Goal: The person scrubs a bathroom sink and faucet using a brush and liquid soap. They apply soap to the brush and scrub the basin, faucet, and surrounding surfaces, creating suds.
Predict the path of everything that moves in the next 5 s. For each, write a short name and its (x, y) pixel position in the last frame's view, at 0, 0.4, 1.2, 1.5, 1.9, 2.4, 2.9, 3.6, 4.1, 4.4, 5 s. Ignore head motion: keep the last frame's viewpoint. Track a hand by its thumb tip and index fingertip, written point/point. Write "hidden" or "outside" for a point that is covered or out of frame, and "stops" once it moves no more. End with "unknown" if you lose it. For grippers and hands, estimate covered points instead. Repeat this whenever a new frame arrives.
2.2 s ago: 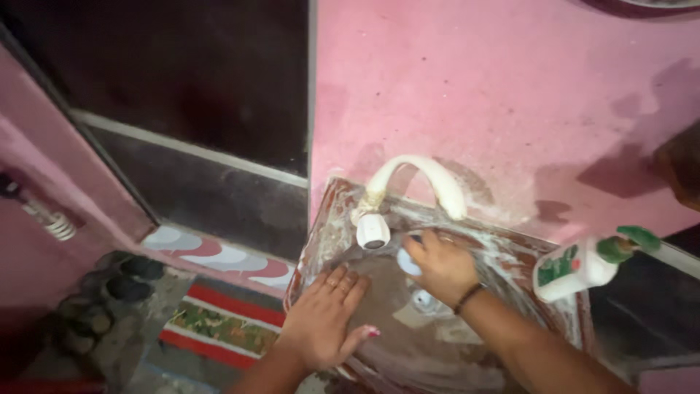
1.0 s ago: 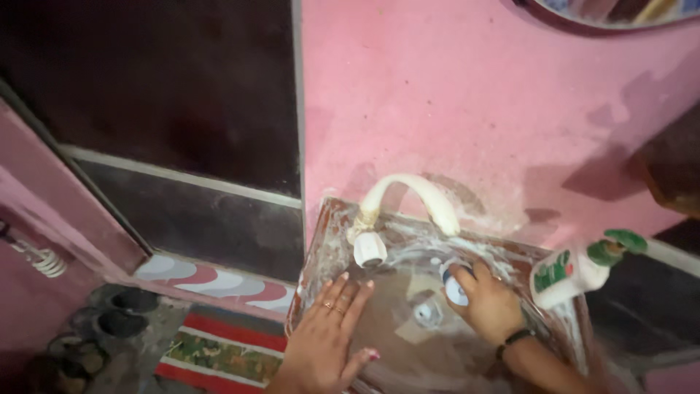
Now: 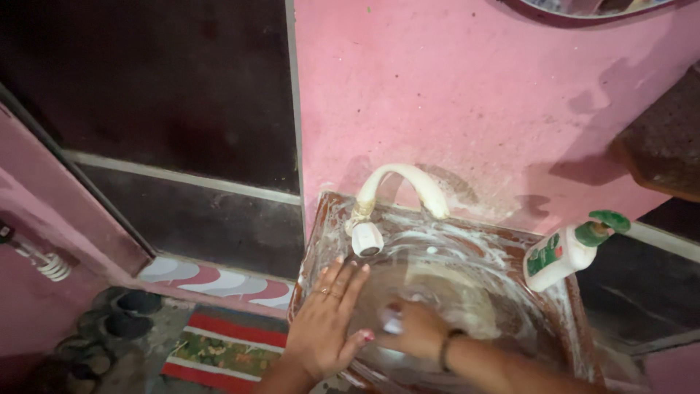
blue and white round scrub brush: (393, 321) (371, 301) (418, 277) (443, 261) (482, 260) (432, 330) (450, 342) (434, 367) outside outside (608, 315)
left hand: (374, 333)/(359, 269) (379, 335)/(363, 284) (380, 334)/(365, 283) (372, 334)/(360, 284) (371, 332)/(363, 285) (374, 330)/(361, 283) (377, 336)/(363, 287) (375, 331)/(362, 287) (374, 332)/(363, 288) (370, 334)/(361, 292) (371, 331)/(362, 299)
right hand: (388, 331)/(393, 303) (359, 312)/(362, 284) (431, 289)/(412, 276) (449, 276)/(436, 249) (484, 277)/(475, 245) (422, 351)/(429, 324) (438, 349)/(454, 326) (413, 385)/(428, 360) outside/(488, 378) (535, 387)/(565, 373) (583, 317)/(613, 301)

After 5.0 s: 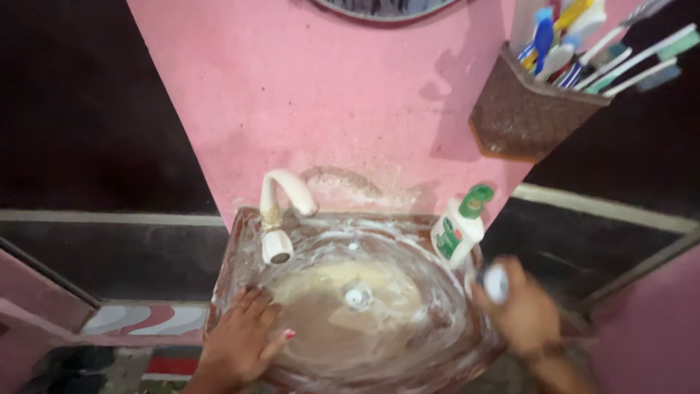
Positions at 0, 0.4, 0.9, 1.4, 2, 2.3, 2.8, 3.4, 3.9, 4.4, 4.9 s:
blue and white round scrub brush: (493, 283) (492, 260) (417, 358) (312, 385) (218, 254) (199, 240) (198, 237) (214, 236) (171, 269) (178, 280) (196, 341)
left hand: (284, 337)/(276, 308) (326, 331)/(327, 321) (368, 338)/(370, 344) (216, 365)/(232, 338) (137, 332)/(169, 318) (141, 324)/(188, 316) (140, 317)/(187, 314) (143, 300)/(189, 297) (121, 306)/(167, 294) (65, 351)/(123, 328) (39, 329)/(97, 310)
right hand: (473, 289)/(498, 270) (474, 263)/(496, 248) (419, 374)/(414, 334) outside/(295, 365) (203, 272)/(208, 241) (207, 242)/(207, 222) (206, 241)/(207, 219) (210, 247)/(221, 225) (178, 285)/(174, 256) (190, 287)/(192, 264) (174, 319)/(166, 311)

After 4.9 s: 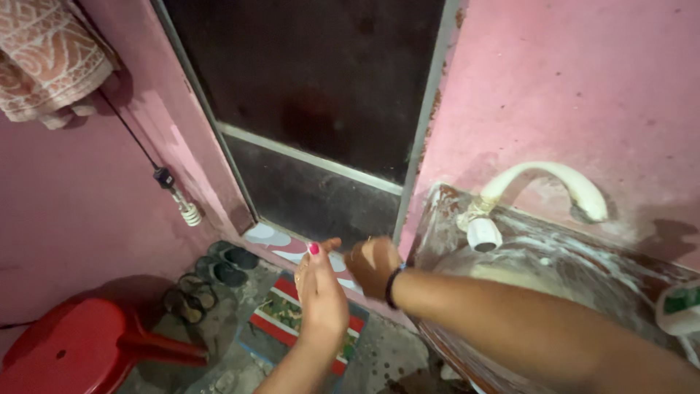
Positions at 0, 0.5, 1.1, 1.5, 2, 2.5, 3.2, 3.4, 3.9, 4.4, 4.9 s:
blue and white round scrub brush: (385, 305) outside outside outside (466, 304) (499, 258) (518, 226) (505, 247) outside (651, 171) (604, 134)
left hand: (314, 252)/(335, 248) (348, 235)/(380, 243) (441, 278)/(454, 290) (482, 310)/(480, 310) (461, 299)/(442, 250) (434, 224)/(477, 248) (433, 220)/(479, 248) (434, 219)/(469, 250) (532, 222)/(532, 166) (534, 185)/(544, 165) (530, 212)/(502, 166)
right hand: (366, 275)/(360, 265) (407, 393)/(399, 368) outside outside (457, 322)/(473, 286) (485, 262)/(516, 238) (499, 215)/(526, 209) (488, 238)/(513, 237) outside (615, 168)/(652, 143) (586, 135)/(591, 122)

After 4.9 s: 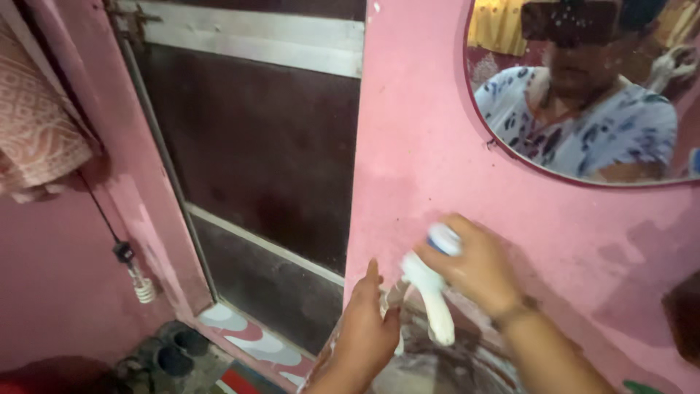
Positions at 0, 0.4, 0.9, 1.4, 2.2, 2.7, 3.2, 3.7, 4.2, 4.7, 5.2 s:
blue and white round scrub brush: (436, 247) (421, 240) (364, 270) (351, 278) (404, 331) (387, 337) (407, 328) (416, 330) (432, 341) (430, 360) (411, 254)
left hand: (396, 307)/(378, 264) (394, 297)/(383, 275) (345, 287)/(344, 255) (303, 254)/(311, 235) (337, 275)/(355, 267) (364, 294)/(409, 279) (368, 295)/(406, 278) (386, 292)/(416, 281) (390, 301)/(416, 283) (407, 283)/(432, 271) (361, 251)/(392, 266)
right hand: (419, 247)/(431, 236) (400, 244)/(411, 227) (361, 289)/(365, 260) (355, 287)/(363, 267) (389, 326)/(417, 331) (377, 325)/(407, 332) (397, 326)/(418, 327) (443, 331)/(413, 311) (459, 334)/(424, 322) (418, 356)/(462, 352) (388, 249)/(429, 241)

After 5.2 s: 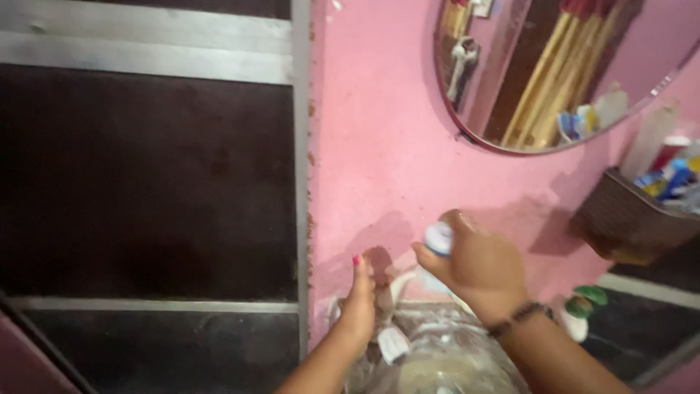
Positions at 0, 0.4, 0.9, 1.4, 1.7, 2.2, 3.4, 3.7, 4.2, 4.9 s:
blue and white round scrub brush: (439, 246) (348, 287) (369, 300) (392, 313) (406, 322) (408, 351) (391, 392) (413, 389) (359, 374) (422, 320)
left hand: (357, 264)/(378, 266) (290, 274)/(313, 274) (268, 274)/(309, 275) (259, 271)/(307, 272) (305, 268)/(337, 284) (361, 308)/(396, 334) (394, 347)/(390, 360) (390, 347)/(390, 355) (338, 312)/(363, 334) (349, 306)/(377, 336)
right hand: (419, 251)/(446, 229) (359, 277)/(359, 259) (348, 297)/(350, 277) (349, 341)/(351, 325) (391, 336)/(405, 304) (396, 341)/(420, 319) (410, 382)/(389, 385) (434, 377)/(412, 388) (362, 369)/(360, 343) (422, 309)/(424, 309)

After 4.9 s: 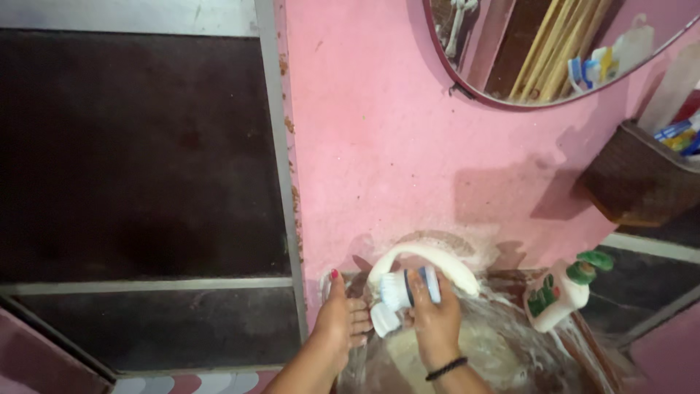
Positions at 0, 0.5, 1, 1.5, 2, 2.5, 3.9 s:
blue and white round scrub brush: (410, 288) (410, 309) (421, 293) (409, 293) (414, 291) (420, 298) (346, 285)
left hand: (335, 276)/(366, 304) (433, 275)/(450, 251) (433, 271)/(439, 262) (432, 272)/(438, 261) (436, 270)/(438, 261) (434, 271)/(439, 263) (338, 269)/(336, 273)
right hand: (410, 277)/(413, 276) (389, 300)/(421, 274) (402, 290)/(425, 268) (389, 294)/(417, 279) (398, 293)/(419, 281) (401, 288)/(426, 262) (372, 317)/(392, 288)

